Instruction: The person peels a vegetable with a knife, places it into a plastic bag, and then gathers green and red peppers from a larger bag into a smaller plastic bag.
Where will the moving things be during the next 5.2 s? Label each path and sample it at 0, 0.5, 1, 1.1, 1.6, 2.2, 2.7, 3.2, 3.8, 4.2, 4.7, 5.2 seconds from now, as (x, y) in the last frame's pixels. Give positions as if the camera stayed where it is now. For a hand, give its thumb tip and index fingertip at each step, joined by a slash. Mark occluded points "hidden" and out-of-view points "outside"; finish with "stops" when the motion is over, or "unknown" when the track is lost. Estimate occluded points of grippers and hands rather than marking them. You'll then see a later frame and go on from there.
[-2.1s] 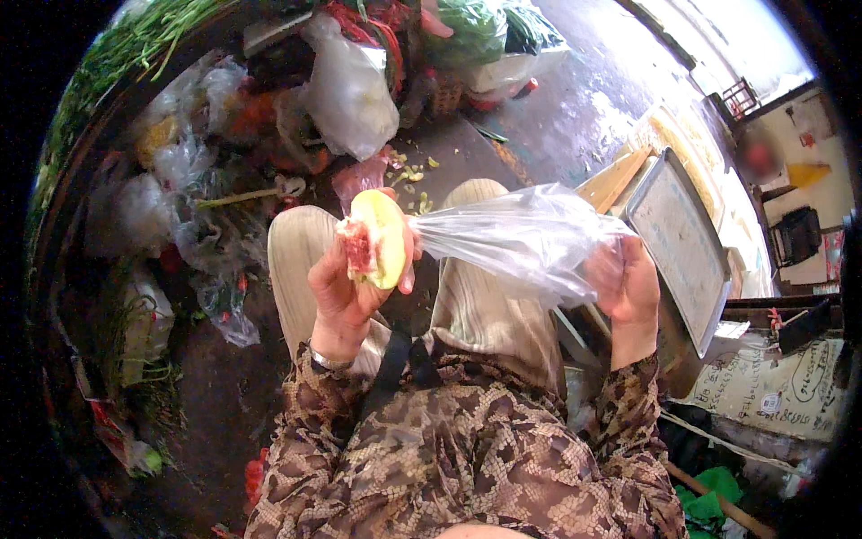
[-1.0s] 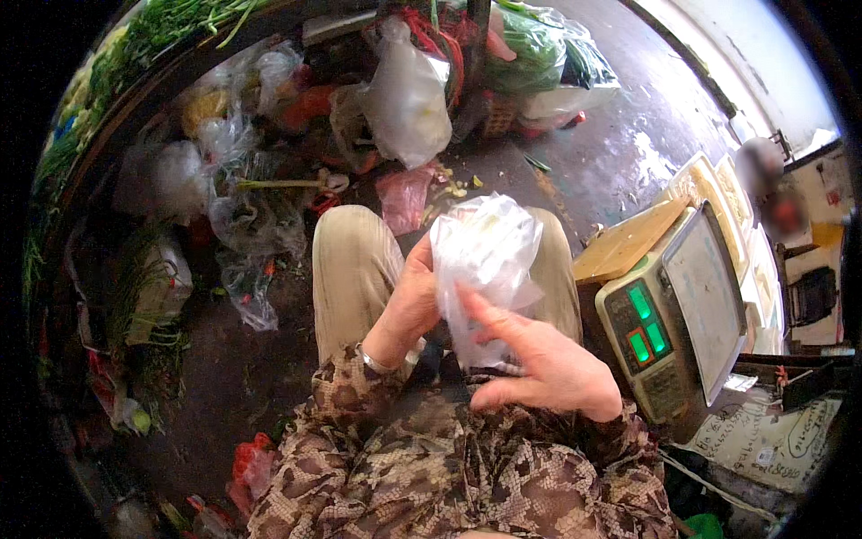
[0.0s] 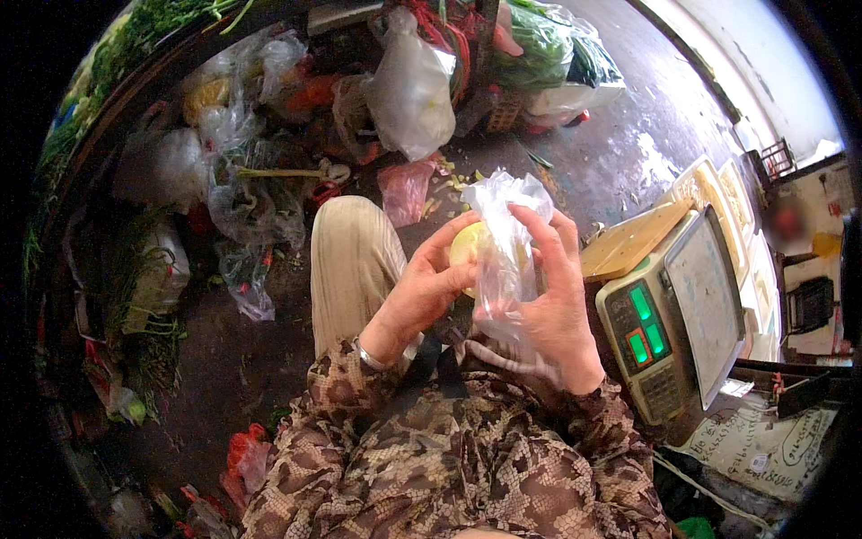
partly eaten yellow peach: (473, 252) (494, 258) (469, 290) (460, 297) (472, 272) (423, 238) (438, 247) (474, 262) (481, 271) stops
small clear plastic bag: (509, 249) (489, 251) (451, 269) (448, 290) (471, 293) (432, 265) (454, 275) (469, 290) (469, 290) (477, 277) (476, 273) (472, 269)
left hand: (478, 269)/(484, 217) (470, 268)/(491, 225) (446, 277)/(414, 165) (474, 338)/(493, 211) (469, 299)/(468, 249) (432, 268)/(425, 230) (440, 280)/(426, 235) (461, 300)/(468, 254) (460, 304)/(458, 283) (445, 311)/(450, 299) (453, 293)/(454, 273) (452, 286)/(455, 273)
right hand: (482, 300)/(516, 212) (479, 297)/(498, 211) (475, 321)/(468, 246) (464, 335)/(451, 261) (470, 315)/(490, 207) (468, 308)/(474, 271) (489, 305)/(473, 300) (486, 332)/(481, 202) (477, 304)/(483, 219) (482, 291)/(464, 246) (483, 299)/(475, 236) (477, 299)/(484, 229)

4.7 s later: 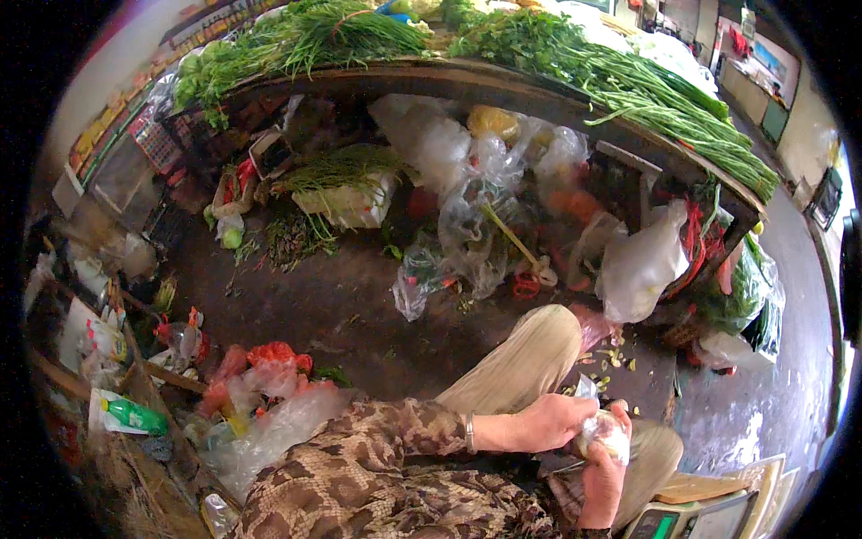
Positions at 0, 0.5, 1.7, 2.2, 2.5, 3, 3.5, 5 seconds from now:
partly eaten yellow peach: (605, 434) (604, 432) (602, 428) (525, 124) hidden hidden hidden hidden
small clear plastic bag: (601, 429) (600, 425) (588, 430) (517, 123) (476, 53) (468, 81) hidden hidden
clear bag of small peppers: (420, 279) (420, 279) (420, 279) (420, 279) (420, 279) (420, 279) (420, 279) (431, 297)
left hand: (575, 428)/(588, 417) (578, 424)/(586, 417) (579, 416)/(593, 415) (480, 125)/(507, 125) (451, 33)/(465, 34) (451, 28)/(467, 36) (424, 209)/(424, 211) (415, 340)/(416, 341)
right hand: (594, 446)/(619, 405) (588, 444)/(628, 405) (594, 460)/(628, 401) (578, 442)/(588, 413) (572, 436)/(577, 414) (575, 435)/(578, 414) (575, 435)/(578, 415) (568, 424)/(567, 408)

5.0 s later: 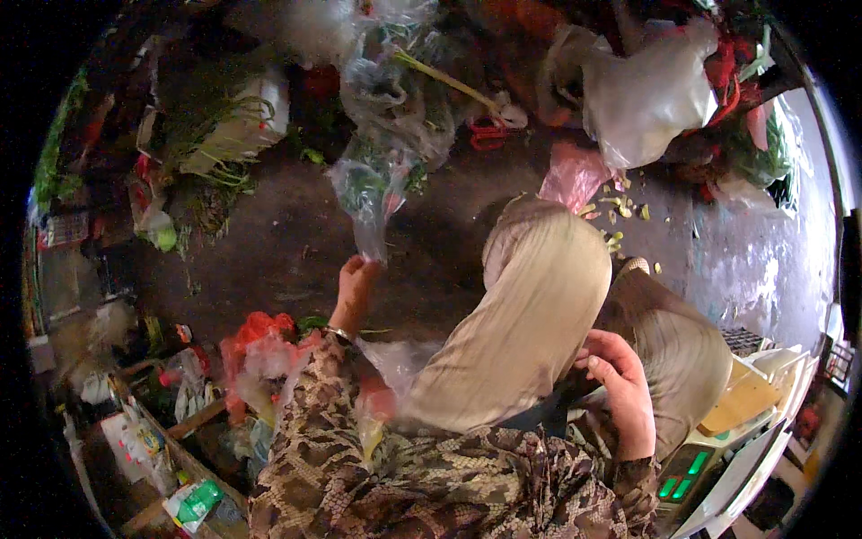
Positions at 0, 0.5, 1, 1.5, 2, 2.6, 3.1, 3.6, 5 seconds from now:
clear bag of small peppers: (370, 199) (365, 193) (406, 211) (665, 237) (659, 243) (654, 219) (642, 204) (644, 198) (651, 216)
left hand: (373, 261)/(375, 260) (295, 181)/(296, 177) (316, 91)/(331, 80) (626, 77)/(620, 66) (676, 187)/(675, 177) (673, 212)/(664, 198) (653, 200)/(629, 174) (649, 181)/(625, 153) (669, 221)/(644, 186)
right hand: (592, 362)/(587, 335) (601, 369)/(598, 341) (599, 368)/(595, 341) (608, 380)/(605, 351) (729, 311)/(730, 281) (632, 230)/(630, 216) (634, 237)/(630, 217) (630, 216)/(622, 201) (616, 256)/(613, 255)

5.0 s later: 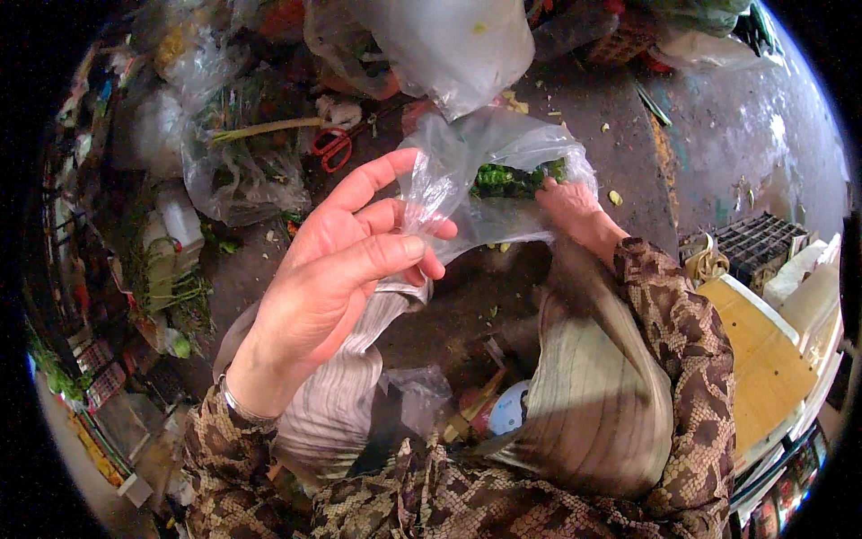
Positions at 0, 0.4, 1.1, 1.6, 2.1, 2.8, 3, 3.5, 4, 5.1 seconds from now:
clear bag of small peppers: (496, 178) (502, 182) (496, 177) (496, 175) (499, 176) (494, 198) (502, 197) (520, 201) (511, 203) (511, 190)
small dark green pepper: hidden hidden hidden hidden (605, 165) (545, 175) hidden hidden hidden hidden
handful of small red and green peppers: (293, 232) (293, 232) (293, 232) (293, 232) (293, 232) (293, 232) (293, 232) (302, 217) (294, 252) (588, 212)
left hand: (417, 243)/(418, 161) (416, 238)/(415, 157) (402, 229)/(401, 153) (405, 231)/(402, 151) (406, 233)/(403, 154) (243, 184)/(239, 169) (292, 254)/(286, 244) (323, 214)/(296, 223) (302, 248)/(293, 246) (585, 197)/(606, 152)
right hand: (553, 202)/(551, 200) (556, 183)/(560, 175) (594, 172)/(591, 168) (593, 190)/(593, 188) (630, 167)/(619, 161) (566, 168)/(558, 164) (560, 187)/(556, 182) (565, 212)/(567, 209) (553, 218)/(546, 208) (583, 177)/(593, 145)

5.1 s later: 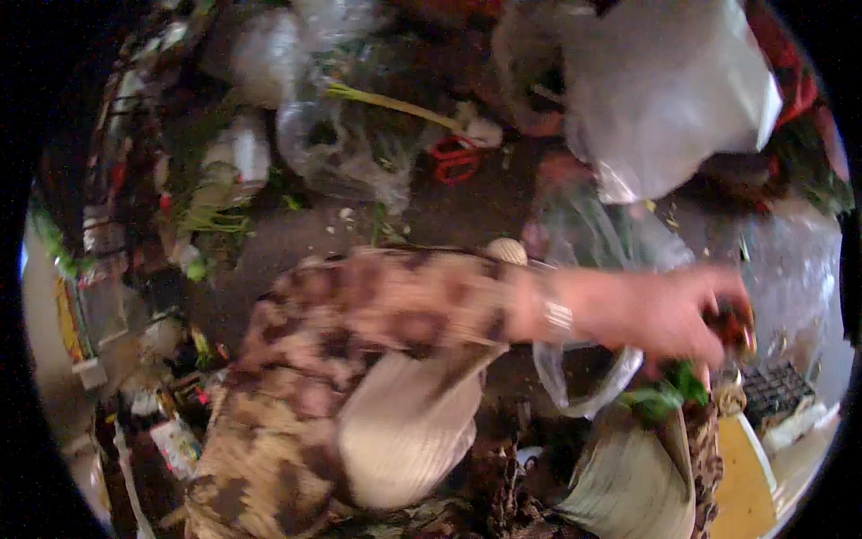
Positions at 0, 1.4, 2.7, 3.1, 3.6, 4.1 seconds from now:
clear bag of small peppers: (603, 276) (622, 265) (618, 265) (624, 277) (612, 280) (612, 280)
crumpled clear bag of vegetable scraps: (353, 135) (354, 137) (313, 196) stops
large translucent bag of green and red peppers: (529, 70) (529, 70) (517, 65) (419, 136) (433, 202) (454, 192)
left hand: (713, 362)/(734, 322) (327, 255)/(327, 237) (449, 84)/(439, 67) (316, 177)/(316, 178) (340, 308)/(344, 311) (380, 235)/(372, 217)
right hand: (670, 293)/(688, 266) (677, 305)/(677, 291) (683, 301)/(684, 277) (688, 297)/(691, 274) (604, 214)/(591, 160) (571, 202)/(561, 166)

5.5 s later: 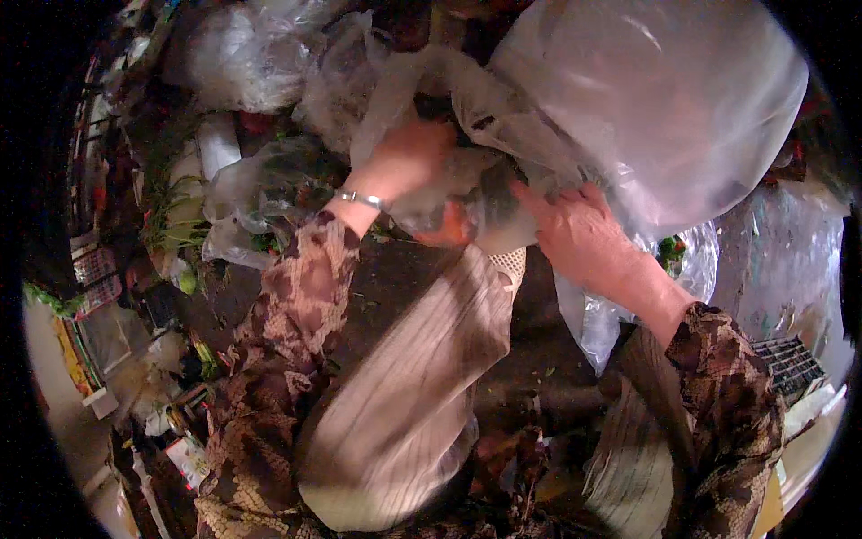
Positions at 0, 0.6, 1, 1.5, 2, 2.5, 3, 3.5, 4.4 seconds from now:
large translucent bag of green and red peppers: (458, 148) (466, 162) (460, 171) (458, 176) (459, 173) (476, 179) (413, 374) (463, 492) (463, 492)
curled green pepper: hidden hidden hidden (410, 191) (398, 184) (423, 251) (297, 394) (349, 526) (497, 480)
long wrinkled green pepper: hidden hidden hidden hidden hidden (468, 164) (391, 234) outside (748, 431)
left hand: (436, 148)/(436, 138) (463, 169)/(472, 145) (435, 210)/(447, 192) (400, 188)/(402, 170) (466, 188)/(490, 154) (450, 179)/(454, 152) (229, 272)/(273, 198) outside (373, 460)/(462, 344)
right hand: (554, 222)/(523, 169) (564, 197)/(543, 135) (565, 200)/(549, 141) (567, 205)/(547, 147) (564, 205)/(539, 157) (577, 218)/(558, 176) (611, 435)/(599, 372) outside/(542, 437) (695, 477)/(693, 413)

